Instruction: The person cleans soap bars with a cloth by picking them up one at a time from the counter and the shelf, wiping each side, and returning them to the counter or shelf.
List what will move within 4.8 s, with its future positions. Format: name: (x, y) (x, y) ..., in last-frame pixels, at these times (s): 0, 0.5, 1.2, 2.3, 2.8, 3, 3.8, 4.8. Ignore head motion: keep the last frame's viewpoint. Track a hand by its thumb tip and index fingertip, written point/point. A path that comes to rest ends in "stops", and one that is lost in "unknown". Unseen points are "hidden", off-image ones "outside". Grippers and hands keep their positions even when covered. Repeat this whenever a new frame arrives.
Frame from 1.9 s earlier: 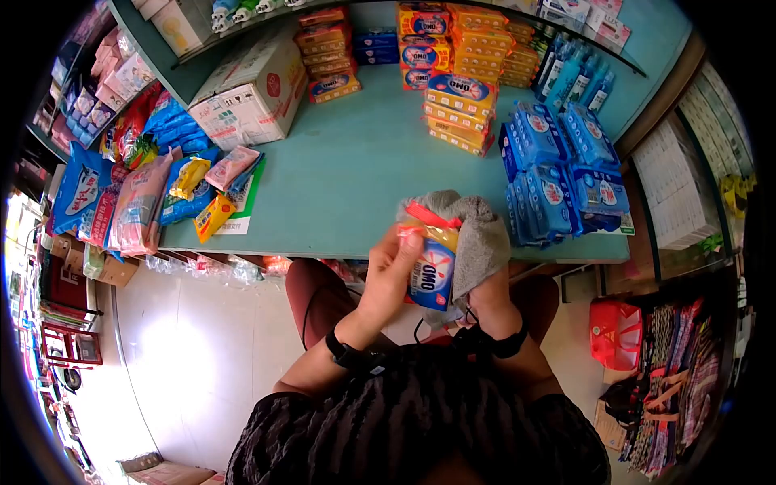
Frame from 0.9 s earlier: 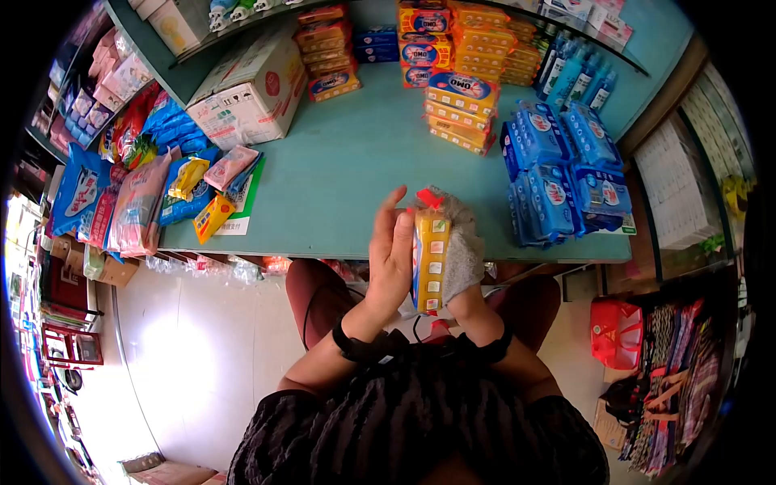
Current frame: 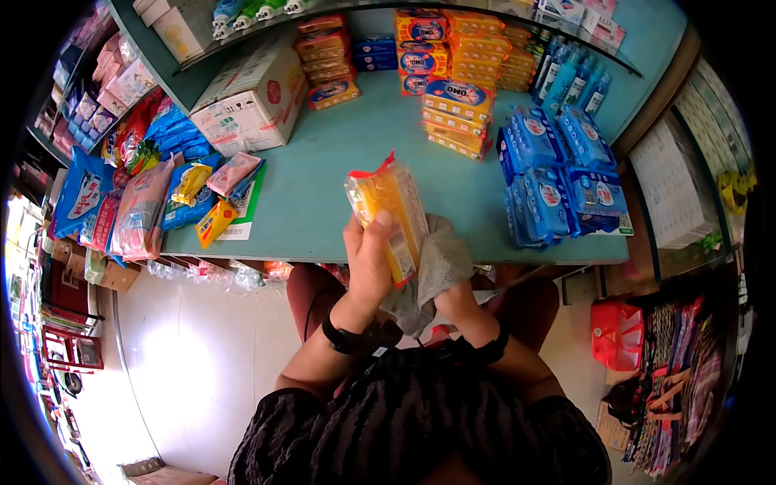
gray cleaning cloth: (439, 264) (462, 245) (473, 237) (456, 245) (449, 242) (453, 240) (455, 248) (450, 246)
OMO soap bar pack: (390, 218) (414, 216) (428, 219) (436, 175) (471, 77) (470, 81) stops
OMO soap bar pack: (333, 93) (333, 93) (333, 93) (333, 93) (333, 93) (333, 93) (336, 89) (392, 209)
left hand: (387, 215)/(396, 196) (387, 214)/(379, 185) (383, 218)/(393, 198) (405, 158)/(409, 170) (452, 51)/(444, 70) (457, 59)/(439, 69) (339, 103)/(322, 83) (391, 241)/(373, 191)
right hand: (419, 252)/(417, 235) (465, 211)/(452, 208) (470, 202)/(463, 183) (483, 197)/(467, 193) (470, 211)/(463, 195) (471, 209)/(466, 196) (481, 215)/(468, 205) (452, 221)/(451, 194)

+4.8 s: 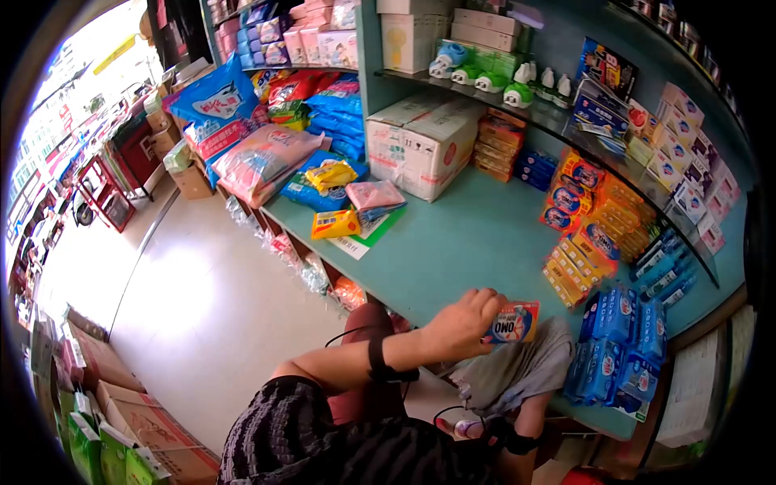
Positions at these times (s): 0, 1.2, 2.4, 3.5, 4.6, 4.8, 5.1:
gray cleaning cloth: (519, 367) (541, 376) (514, 389) (526, 377) (522, 367) stops
OMO soap bar pack: (509, 323) (515, 379) (527, 348) (519, 346) (615, 230) (618, 229) (611, 234)
left hand: (490, 343)/(503, 300) (504, 401)/(519, 348) (522, 335)/(521, 302) (508, 332)/(510, 327) (599, 205)/(594, 210) (608, 204)/(599, 206) (606, 215)/(585, 220)
right hand: (533, 350)/(543, 329) (564, 358)/(548, 338) (548, 351)/(532, 336) stops

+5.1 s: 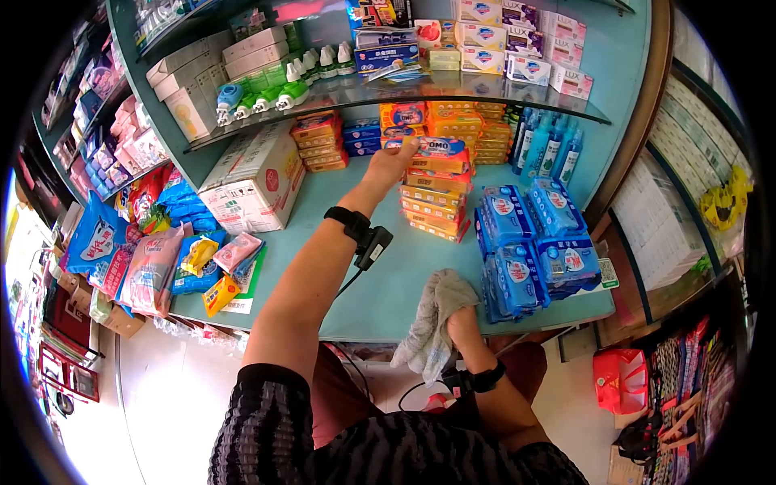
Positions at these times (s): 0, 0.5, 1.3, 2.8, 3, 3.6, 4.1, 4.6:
OMO soap bar pack: (318, 131) (318, 131) (318, 131) (319, 138) (311, 155) (385, 291) (406, 294) (412, 337)
left hand: (420, 141)/(411, 158) (356, 163)/(347, 163) (384, 172)/(369, 157) (327, 151)/(302, 140) (326, 161)/(305, 158) (372, 278)/(384, 282) (403, 320)/(391, 291) (407, 341)/(400, 309)
right hand: (443, 292)/(439, 278) (438, 276)/(439, 261) (436, 284)/(434, 272) (440, 282)/(437, 269) (439, 279)/(434, 268) (455, 274)/(437, 266) (404, 311)/(410, 291) (432, 294)/(418, 288)

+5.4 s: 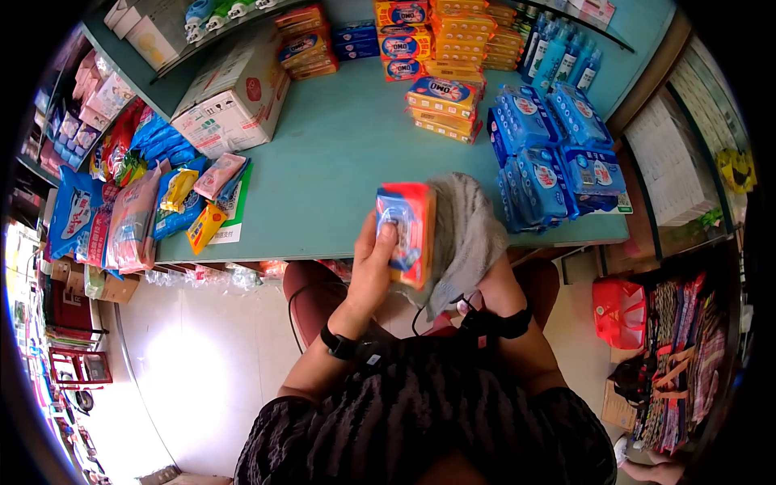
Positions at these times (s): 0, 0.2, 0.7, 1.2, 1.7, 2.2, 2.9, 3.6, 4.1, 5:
gray cleaning cloth: (466, 236) (448, 231) (459, 235) (471, 223) (461, 235) (445, 230) (432, 231) (431, 215) (428, 207) (432, 227)
OMO soap bar pack: (405, 233) (411, 207) (411, 199) (423, 230) (437, 195) (423, 146) (459, 143) stops
OMO soap bar pack: (302, 50) (302, 50) (302, 50) (302, 50) (302, 50) (302, 50) (302, 50) (297, 42) (308, 43) (387, 251)
left hand: (396, 226)/(397, 204) (398, 216)/(403, 196) (383, 194)/(393, 188) (387, 203)/(404, 207) (407, 217)/(421, 210) (401, 146)/(409, 151) (453, 135)/(438, 130) (322, 68)/(310, 46) (306, 58)/(296, 37) (382, 249)/(406, 237)
right hand: (451, 215)/(449, 180) (420, 238)/(430, 195) (451, 214)/(450, 190) (481, 202)/(463, 182) (435, 225)/(444, 202) (429, 215)/(426, 202) (414, 232)/(407, 212) (433, 195)/(426, 184) (431, 191)/(425, 182) (409, 247)/(410, 203)

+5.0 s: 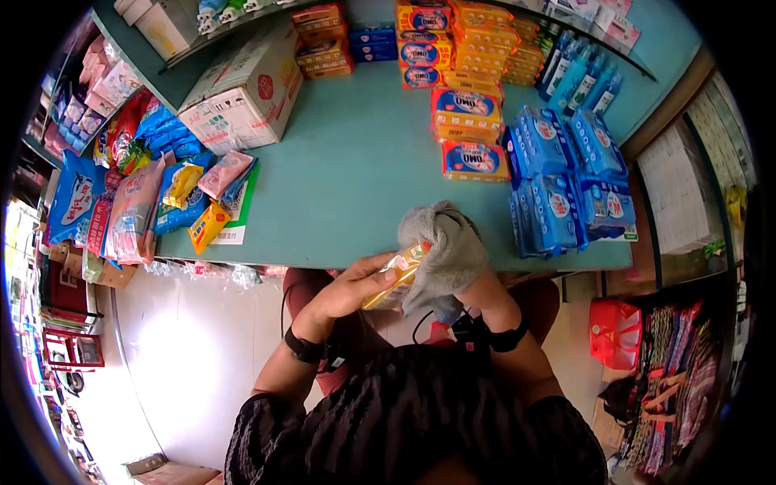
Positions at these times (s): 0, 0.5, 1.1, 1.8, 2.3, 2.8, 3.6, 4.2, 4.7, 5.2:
gray cleaning cloth: (444, 252) (438, 270) (451, 263) (460, 263) (461, 260) (460, 256) (450, 269) (456, 260) (458, 267) (468, 255)
OMO soap bar pack: (398, 275) (391, 298) (402, 291) (405, 270) (426, 254) (416, 245) (419, 248) (417, 267) (399, 234) (408, 240)
left hand: (392, 273)/(416, 258) (382, 299)/(411, 284) (394, 319)/(412, 273) (409, 303)/(392, 238) (402, 249)/(427, 230) (405, 238)/(417, 216) (397, 226)/(408, 213) (402, 245)/(428, 227) (352, 204)/(402, 193) (363, 210)/(408, 199)
right hand: (419, 270)/(424, 226) (421, 276)/(418, 252) (427, 262)/(423, 243) (454, 243)/(439, 228) (453, 242)/(444, 215) (435, 245)/(442, 214) (428, 272)/(429, 239) (436, 244)/(434, 216) (412, 267)/(439, 213) (449, 244)/(448, 219)

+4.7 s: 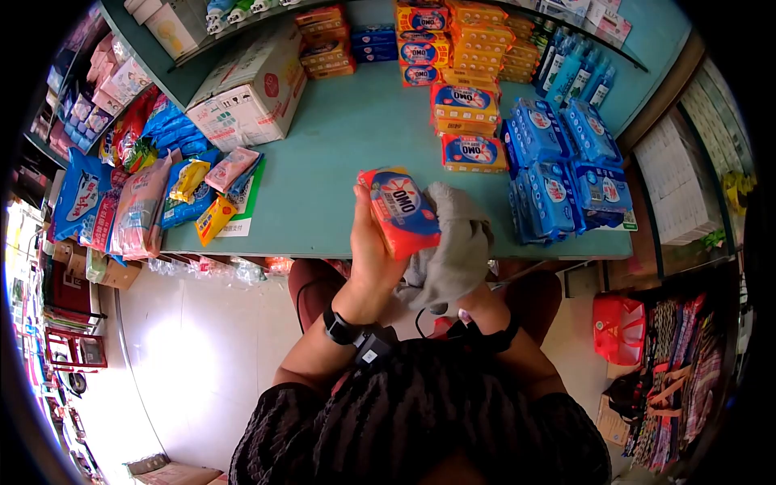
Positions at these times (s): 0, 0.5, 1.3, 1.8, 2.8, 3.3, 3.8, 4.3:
gray cleaning cloth: (457, 246) (467, 235) (470, 239) (469, 238) (464, 234) (465, 233) (428, 185) (388, 105)
OMO soap bar pack: (400, 211) (409, 216) (416, 227) (419, 220) (477, 133) (475, 136) (475, 136) hidden
left hand: (356, 187)/(403, 178) (366, 193)/(409, 183) (388, 198)/(422, 201) (396, 206)/(412, 199) (456, 135)/(448, 137) (450, 162)/(435, 161) (369, 145)/(391, 142) (336, 16)/(360, 14)
right hand: (413, 248)/(438, 195) (448, 225)/(447, 201) (453, 231)/(456, 211) (471, 211)/(462, 200) (462, 220)/(458, 207) (489, 203)/(465, 197) (515, 148)/(467, 129) (511, 147)/(470, 124)

